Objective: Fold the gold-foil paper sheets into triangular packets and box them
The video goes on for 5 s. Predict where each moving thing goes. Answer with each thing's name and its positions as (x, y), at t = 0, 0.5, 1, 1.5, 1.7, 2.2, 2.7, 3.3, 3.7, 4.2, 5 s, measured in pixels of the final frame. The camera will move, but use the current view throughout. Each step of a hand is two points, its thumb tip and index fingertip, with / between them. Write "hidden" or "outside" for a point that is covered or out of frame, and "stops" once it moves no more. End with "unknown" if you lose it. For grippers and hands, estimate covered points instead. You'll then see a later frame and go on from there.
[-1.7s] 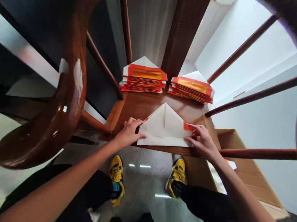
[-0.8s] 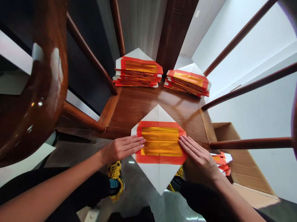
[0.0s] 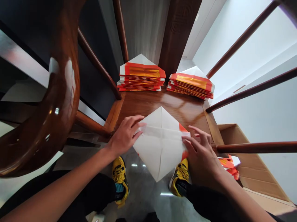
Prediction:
folded gold-foil paper packet: (161, 139) (164, 146) (164, 127) (161, 126) (162, 131) (171, 151) (170, 147) (171, 146) (167, 135) (163, 127) (171, 122)
left hand: (141, 132)/(147, 125) (135, 143)/(148, 140) (139, 131)/(138, 123) (168, 146)/(170, 129) (165, 153)/(172, 138) (175, 168)/(183, 159) (173, 167)/(183, 159) (163, 132)/(163, 135) (155, 118)/(156, 120) (162, 138)/(169, 125) (164, 132)/(177, 123)
right hand: (186, 143)/(182, 138) (195, 149)/(184, 143) (187, 139)/(189, 136) (171, 146)/(176, 127) (176, 145)/(176, 131) (170, 131)/(178, 136) (172, 128)/(176, 127) (170, 126)/(170, 127) (168, 132)/(168, 126) (173, 127)/(176, 132) (186, 130)/(184, 126)

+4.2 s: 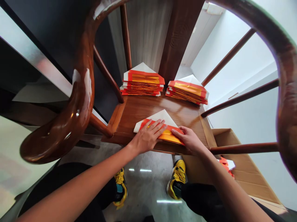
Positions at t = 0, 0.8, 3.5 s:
folded gold-foil paper packet: (161, 128) (169, 124) hidden
shorter stack of folded gold-foil packets: (187, 91) (187, 91) (185, 117)
left hand: (160, 139)/(166, 126) (162, 133)/(174, 125) unknown
right hand: (170, 129)/(173, 133) (181, 131)/(180, 127) (185, 116)/(188, 113)

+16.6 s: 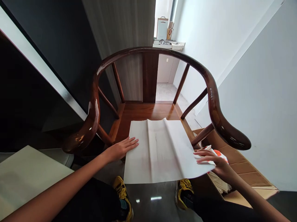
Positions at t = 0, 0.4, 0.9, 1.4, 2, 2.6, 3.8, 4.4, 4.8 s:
large gold-foil paper sheet: (160, 150) (154, 157) (153, 140) (150, 139) (152, 139) stops
left hand: (124, 149)/(140, 145) (122, 155)/(131, 151) (122, 148)/(124, 149) (125, 141)/(120, 137) (125, 140)/(121, 135) (125, 140)/(122, 136) (144, 139)/(145, 129) (148, 141)/(146, 130) (143, 140)/(140, 128)
right hand: (200, 165)/(196, 161) (189, 155)/(177, 151) (184, 142)/(184, 143) (183, 142)/(178, 137) (185, 144)/(184, 142) (160, 141)/(164, 132) (161, 140)/(169, 131) (162, 139)/(169, 131) (166, 140)/(173, 131)

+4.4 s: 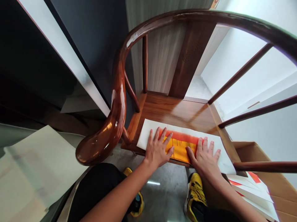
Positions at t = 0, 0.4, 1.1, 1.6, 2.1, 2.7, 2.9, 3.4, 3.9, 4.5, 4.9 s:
large gold-foil paper sheet: (181, 146) (180, 146) (177, 138) (179, 138) (183, 125) (174, 129) stops
left hand: (174, 147)/(173, 132) (167, 144)/(165, 128) (163, 135)/(155, 121) (152, 133)/(140, 121) (151, 125)/(150, 120) (166, 159)/(173, 158) (160, 160)/(169, 148) (164, 159)/(167, 149) (163, 158)/(167, 148) (162, 157)/(167, 148) (162, 160)/(167, 148)
right hand: (191, 148)/(201, 138) (196, 149)/(207, 140) (200, 147)/(207, 138) (205, 144)/(221, 138) (219, 125)/(219, 123) (187, 163)/(177, 151) (184, 166)/(175, 155) (185, 160)/(176, 153) (186, 160)/(176, 153) (186, 158)/(176, 153) (187, 157)/(176, 153)

